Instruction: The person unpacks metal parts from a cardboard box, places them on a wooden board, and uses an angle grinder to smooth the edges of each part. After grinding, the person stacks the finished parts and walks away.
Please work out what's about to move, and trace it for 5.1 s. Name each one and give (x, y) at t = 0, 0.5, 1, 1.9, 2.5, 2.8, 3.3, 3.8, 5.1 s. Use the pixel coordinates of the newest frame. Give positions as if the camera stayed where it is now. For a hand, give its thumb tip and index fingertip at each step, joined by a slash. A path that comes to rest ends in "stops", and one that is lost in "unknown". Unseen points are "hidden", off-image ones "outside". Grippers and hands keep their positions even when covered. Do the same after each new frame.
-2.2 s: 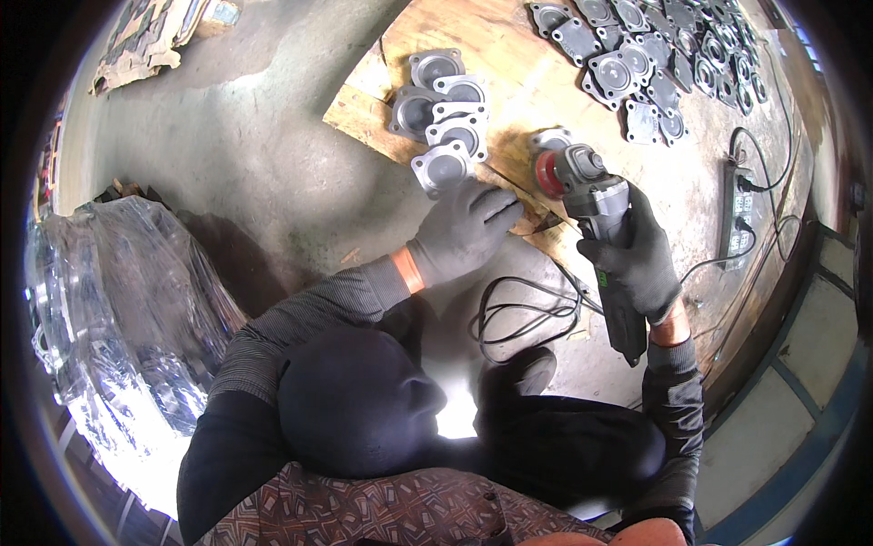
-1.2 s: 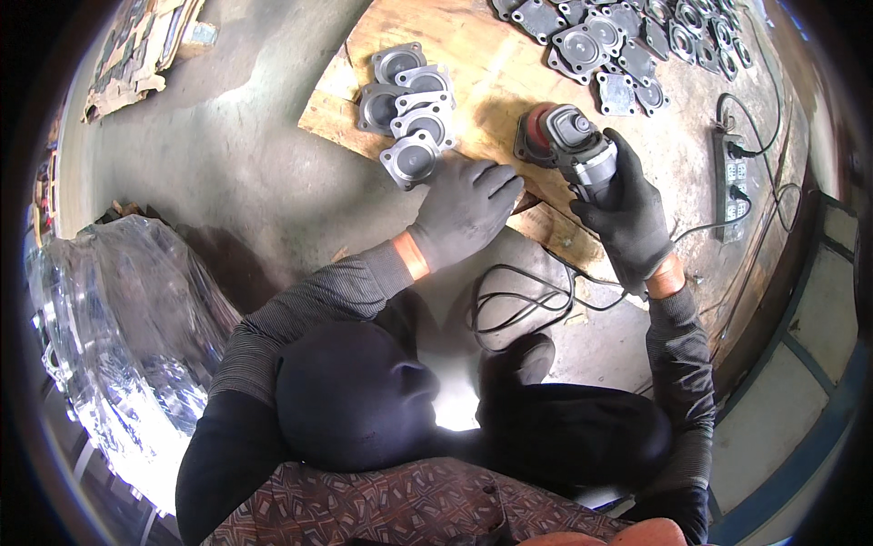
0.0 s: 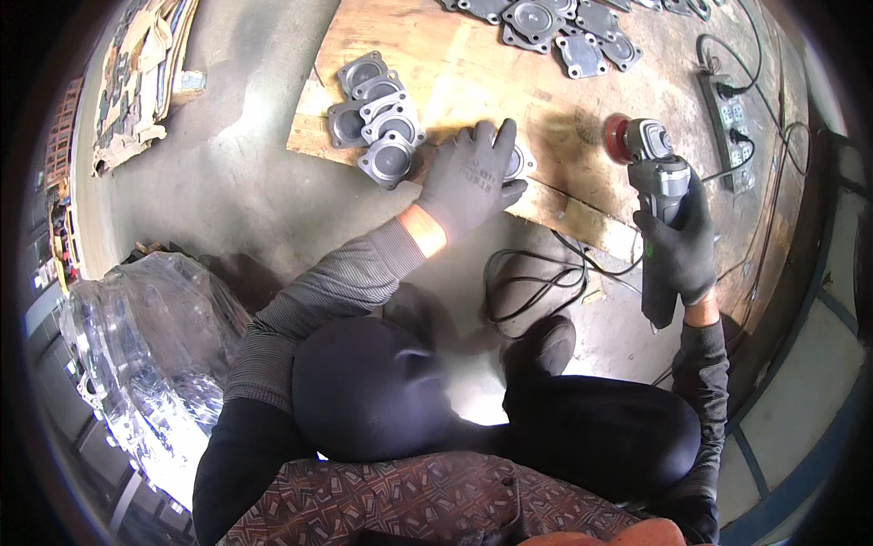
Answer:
angle grinder: (659, 191) (614, 200) (571, 185) (589, 172) (626, 193) (636, 227) (600, 223) (593, 222) (685, 229)
square metal flange part: (514, 161) (503, 166) (504, 167) (506, 169) (495, 166) (476, 146) (494, 165) (493, 170) (620, 211)
square metal flange part: (390, 161) (390, 161) (390, 161) (390, 161) (390, 161) (390, 161) (390, 161) (390, 161) (417, 166)
left hand: (513, 186)/(503, 125) (502, 197)/(488, 135) (509, 194)/(496, 132) (514, 195)/(503, 129) (508, 191)/(494, 129) (493, 172)/(470, 112) (503, 193)/(487, 130) (500, 196)/(486, 134) (428, 193)/(393, 138)
right hand: (640, 215)/(667, 162) (596, 234)/(634, 167) (571, 229)/(592, 146) (588, 218)/(610, 133) (609, 226)/(636, 159) (620, 251)/(638, 198) (589, 254)/(597, 190) (588, 242)/(590, 188) (697, 239)/(675, 200)

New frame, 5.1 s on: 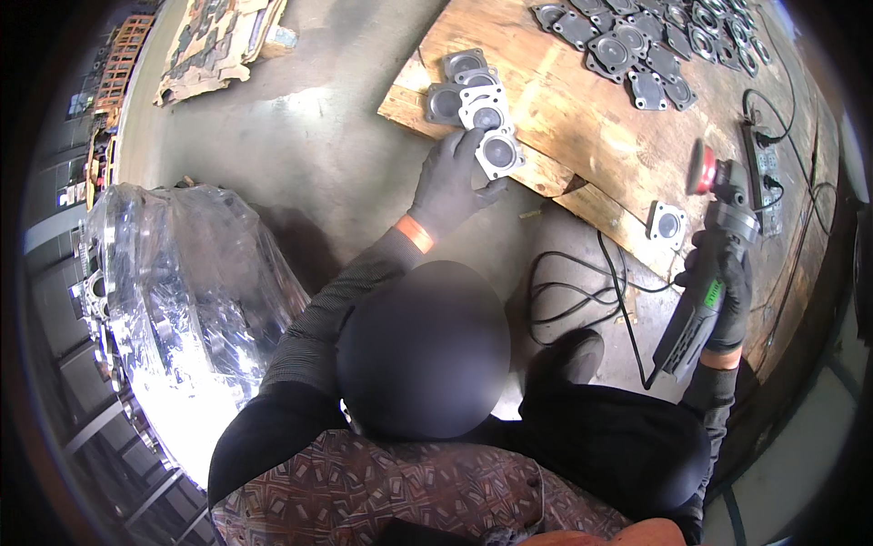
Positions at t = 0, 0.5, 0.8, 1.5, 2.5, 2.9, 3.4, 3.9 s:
angle grinder: (720, 246) (673, 221) (664, 223) (643, 203) (637, 202) (634, 206) (662, 212) (634, 199)
square metal flange part: (499, 153) (580, 156) (582, 161) (579, 161) (577, 159) (576, 159) (573, 162) (568, 157)
left hand: (498, 184)/(478, 127) (569, 192)/(562, 142) (562, 179)/(585, 136) (569, 177)/(592, 125) (560, 179)/(584, 124) (561, 180)/(582, 124) (562, 178)/(589, 124) (563, 188)/(563, 125)
right hand: (730, 252)/(713, 223) (652, 240)/(685, 195) (642, 241)/(678, 193) (627, 228)/(658, 182) (619, 223)/(650, 199) (617, 221)/(646, 193) (639, 223)/(668, 198) (617, 216)/(649, 189)

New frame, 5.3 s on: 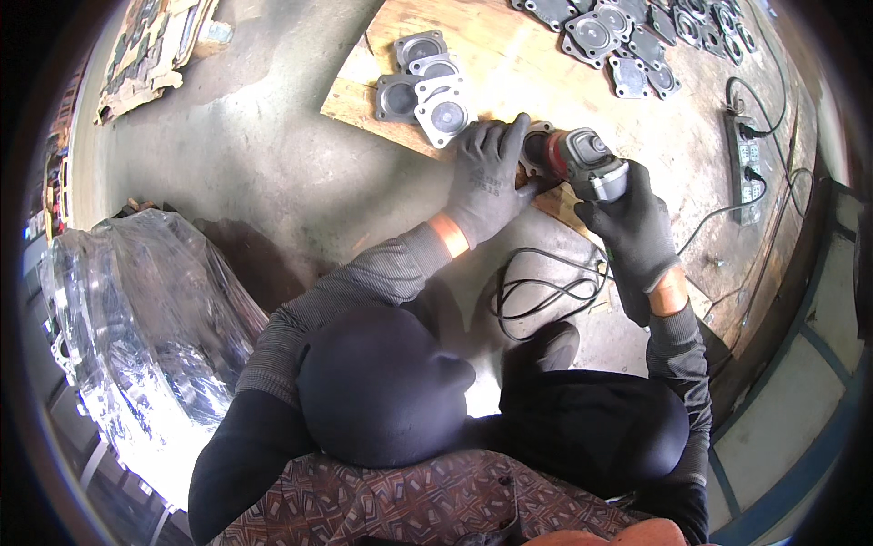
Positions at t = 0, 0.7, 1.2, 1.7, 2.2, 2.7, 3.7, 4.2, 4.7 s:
angle grinder: (600, 182) (597, 180) (580, 168) (578, 167) (585, 154) (604, 152) (602, 160) (630, 199) (585, 172)
square metal flange part: (537, 149) (526, 149) (512, 157) (512, 158) (511, 156) (521, 151) (536, 149) (526, 141) (526, 141)
left hand: (539, 183)/(524, 115) (523, 180)/(512, 111) (523, 181)/(516, 110) (530, 181)/(518, 109) (529, 183)/(517, 108) (525, 179)/(515, 108) (517, 175)/(522, 112) (505, 206)/(523, 182) (491, 236)/(508, 220)
right hand: (582, 201)/(612, 173) (581, 209)/(607, 172) (571, 202)/(595, 159) (571, 194)/(598, 154) (576, 188)/(602, 151) (593, 182)/(616, 149) (593, 192)/(614, 156) (614, 219)/(630, 181) (571, 203)/(592, 164)

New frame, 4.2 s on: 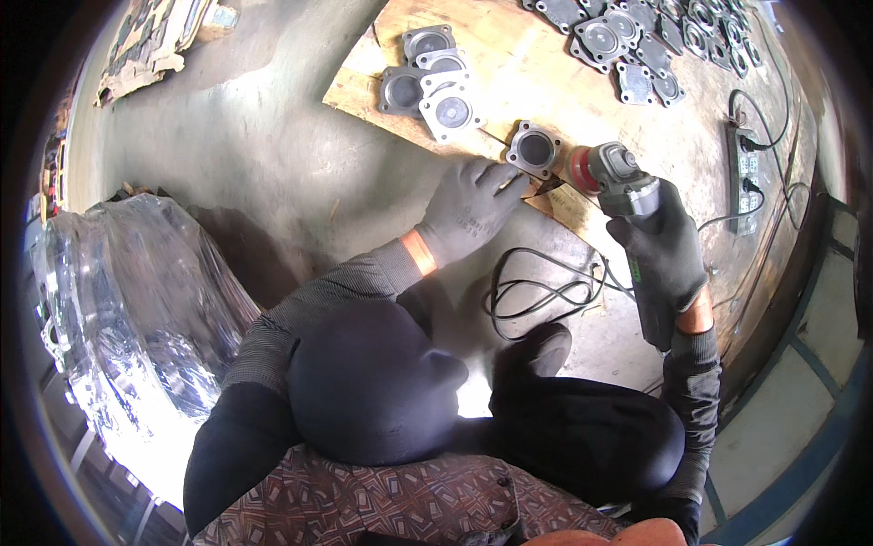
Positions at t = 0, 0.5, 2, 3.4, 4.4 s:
angle grinder: (630, 203) (588, 174) (643, 200) (605, 169) (600, 169)
left hand: (504, 204)/(523, 182) (489, 234)/(506, 219) (499, 221)/(512, 208) (516, 223)/(532, 206) (506, 224)/(524, 211)
right hand: (613, 223)/(631, 186) (572, 205)/(594, 167) (628, 217)/(637, 178) (590, 188)/(603, 161) (585, 192)/(602, 165)

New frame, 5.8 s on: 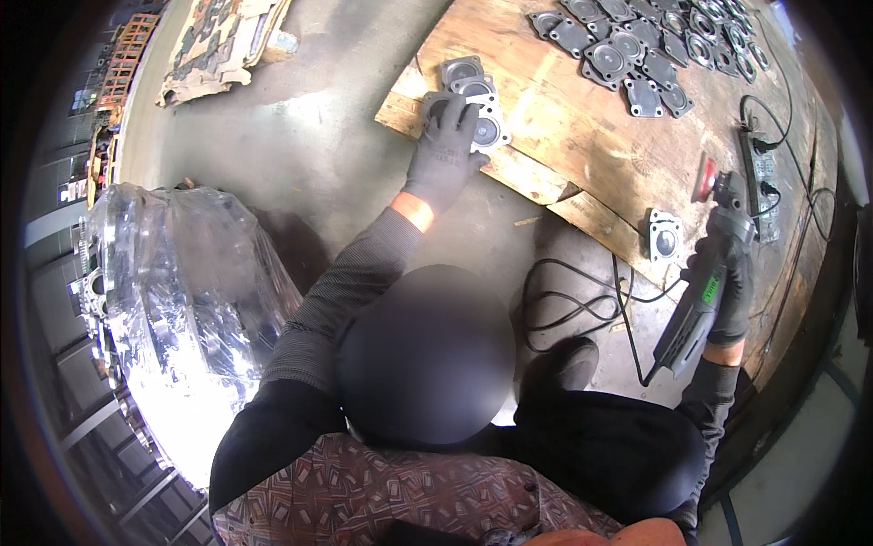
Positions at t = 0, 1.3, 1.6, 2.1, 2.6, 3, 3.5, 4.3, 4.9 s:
angle grinder: (723, 246) (613, 157) (603, 162) (621, 179) (607, 138) (586, 130) (702, 187) (731, 267) (693, 236)
square metal flange part: (484, 131) (515, 114) (515, 114) (515, 114) (515, 114) (515, 114) (515, 114) (632, 219) (609, 214)
square metal flange part: (488, 121) (488, 121) (488, 121) (488, 121) (488, 121) (488, 121) (488, 121) (488, 121) (528, 142)
left hand: (481, 158)/(474, 109) (546, 187)/(553, 172) (525, 176)/(531, 159) (519, 157)/(523, 137) (541, 199)/(552, 176) (541, 199)/(550, 174) (534, 186)/(545, 161) (617, 225)/(636, 181) (528, 169)/(524, 113)
right hand: (732, 241)/(716, 228) (597, 174)/(621, 152) (586, 182)/(612, 159) (598, 198)/(624, 170) (591, 164)/(617, 139) (574, 148)/(604, 126) (693, 177)/(693, 172) (745, 272)/(725, 248) (697, 235)/(688, 220)

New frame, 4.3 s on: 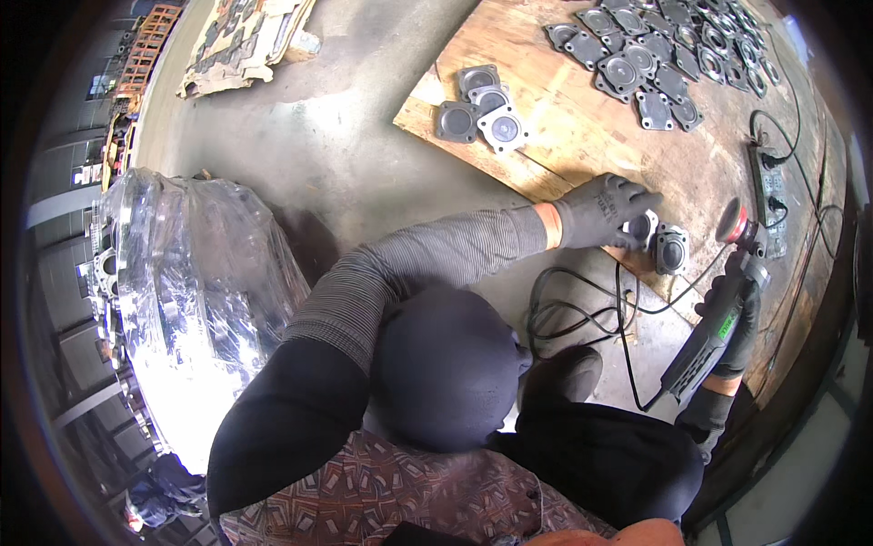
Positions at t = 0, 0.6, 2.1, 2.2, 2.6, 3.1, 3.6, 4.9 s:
angle grinder: (737, 280) (700, 248) (667, 218) (651, 212) (627, 190) (647, 216) (622, 195) (753, 264)
square metal flange part: (503, 128) (541, 151) (567, 167) (569, 169) (565, 168) (565, 161) (561, 161) (653, 236)
left hand: (625, 236)/(646, 193) (540, 178)/(538, 123) (557, 194)/(561, 136) (551, 188)/(571, 139) (553, 192)/(565, 133) (554, 186)/(555, 137) (545, 176)/(563, 131) (612, 212)/(631, 165)
right hand: (750, 285)/(731, 261) (703, 247)/(695, 232) (648, 227)/(667, 211) (633, 228)/(655, 203) (607, 211)/(631, 190) (629, 232)/(653, 209) (607, 218)/(631, 193) (768, 272)/(746, 246)

